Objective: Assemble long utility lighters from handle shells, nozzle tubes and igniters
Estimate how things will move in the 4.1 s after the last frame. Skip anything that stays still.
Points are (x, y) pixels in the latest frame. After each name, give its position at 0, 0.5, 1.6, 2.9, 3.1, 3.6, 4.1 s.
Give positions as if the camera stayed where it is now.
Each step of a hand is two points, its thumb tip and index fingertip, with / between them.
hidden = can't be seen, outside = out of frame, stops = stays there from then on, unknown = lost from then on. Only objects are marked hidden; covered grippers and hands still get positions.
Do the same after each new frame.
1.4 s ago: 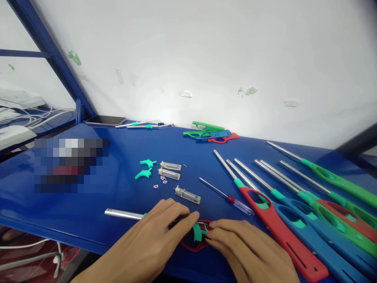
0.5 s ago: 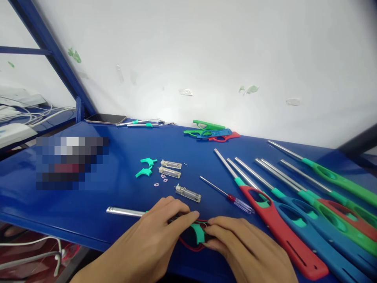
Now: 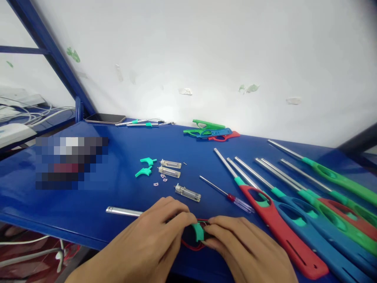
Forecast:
left hand: (184, 227)/(200, 230) (177, 229)/(200, 229) (177, 226)/(198, 234) (179, 227)/(196, 232) (181, 229)/(195, 234) (190, 224)/(199, 238) (164, 226)/(199, 228)
right hand: (219, 239)/(207, 231) (228, 232)/(214, 224) (228, 215)/(214, 231) (223, 223)/(211, 215) (225, 237)/(214, 235) (224, 239)/(215, 244) (232, 235)/(218, 242)

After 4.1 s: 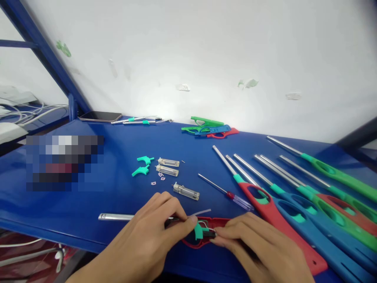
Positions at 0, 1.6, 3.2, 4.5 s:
open red lighter body with metal nozzle: (200, 233) (205, 232) (197, 231) (192, 234)
left hand: (161, 225)/(198, 227) (193, 230)/(194, 235) (168, 218)/(177, 227) (153, 181)/(154, 183)
right hand: (231, 234)/(217, 240) (235, 258)/(217, 234) (212, 253)/(203, 224) (223, 235)/(210, 211)

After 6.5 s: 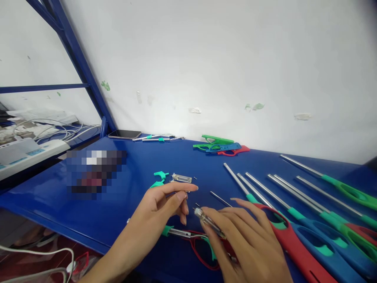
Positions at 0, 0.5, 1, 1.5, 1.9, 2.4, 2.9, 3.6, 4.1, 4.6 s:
open red lighter body with metal nozzle: (207, 248) (207, 248) (207, 248) (207, 248) (207, 248) (207, 248) (207, 248) (224, 253) stops
clear fuel tank: (210, 222) (211, 221) (214, 218) (212, 220) (210, 221) (204, 224) (204, 228) (229, 234) (245, 239) (244, 239)
small pale plastic valve clip: (186, 194) (189, 198) (192, 201) (195, 205) (194, 211) (195, 222) (196, 226) (219, 234) (232, 238) (231, 239)
left hand: (190, 191)/(195, 190) (194, 191)/(192, 197) (200, 191)/(194, 194) (205, 202)/(196, 210) (204, 209)/(191, 209) (209, 221)/(180, 224) (210, 224)/(177, 225) (216, 231)/(225, 244) (217, 233)/(228, 245) (220, 231)/(230, 243)
right hand: (212, 221)/(203, 213) (211, 221)/(204, 211) (218, 219)/(207, 210) (214, 221)/(206, 211) (215, 221)/(204, 215) (221, 224)/(201, 215) (222, 226)/(202, 218) unknown

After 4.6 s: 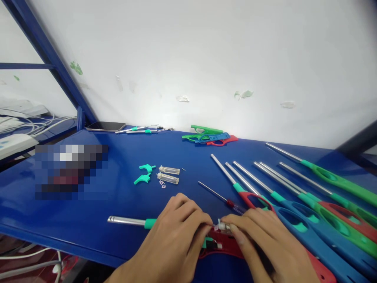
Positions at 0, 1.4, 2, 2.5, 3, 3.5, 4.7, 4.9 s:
clear fuel tank: (228, 227) (227, 225) (225, 227) (226, 227) (225, 229) (227, 227) (228, 237) (229, 238)
small pale plastic valve clip: (216, 228) (214, 225) (214, 225) (214, 226) (214, 227) (215, 225) (217, 238) (217, 238)
left hand: (205, 221)/(215, 232) (202, 220)/(210, 231) (203, 223)/(212, 234) (205, 222)/(212, 231) (202, 227)/(211, 231) (204, 223)/(212, 229) (197, 243)/(206, 231) (198, 248)/(207, 243)
right hand: (237, 227)/(224, 223) (238, 228)/(223, 221) (236, 231)/(220, 222) (236, 232)/(221, 222) (236, 237)/(219, 224) (238, 234)/(223, 222) (245, 241)/(228, 232) (244, 241)/(227, 231)

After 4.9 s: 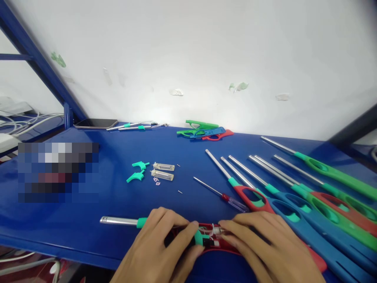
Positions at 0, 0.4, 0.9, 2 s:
left hand: (192, 244)/(202, 239) (194, 239)/(200, 234) (195, 239)/(204, 229) (190, 241)/(206, 229)
right hand: (238, 235)/(222, 225) (238, 242)/(220, 227) (233, 235)/(219, 222) (240, 248)/(220, 227)

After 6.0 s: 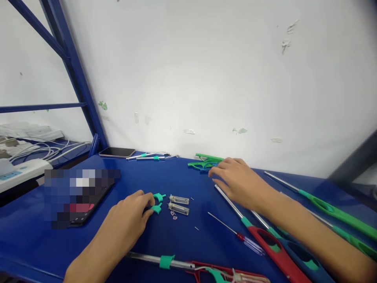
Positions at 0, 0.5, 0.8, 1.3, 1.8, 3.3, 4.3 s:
blue handle shell: (203, 169) (203, 169) (204, 170) (205, 172) (212, 168) (212, 168) (217, 174)
red handle shell: (221, 171) (215, 171) (214, 170) (217, 173) (231, 166) (231, 166) (225, 167)
right hand: (214, 180)/(212, 176) (210, 171)/(209, 163) (209, 171)/(207, 164) (208, 178)/(208, 171) (212, 195)/(213, 199) (214, 162)/(214, 155) (225, 175)/(223, 167)

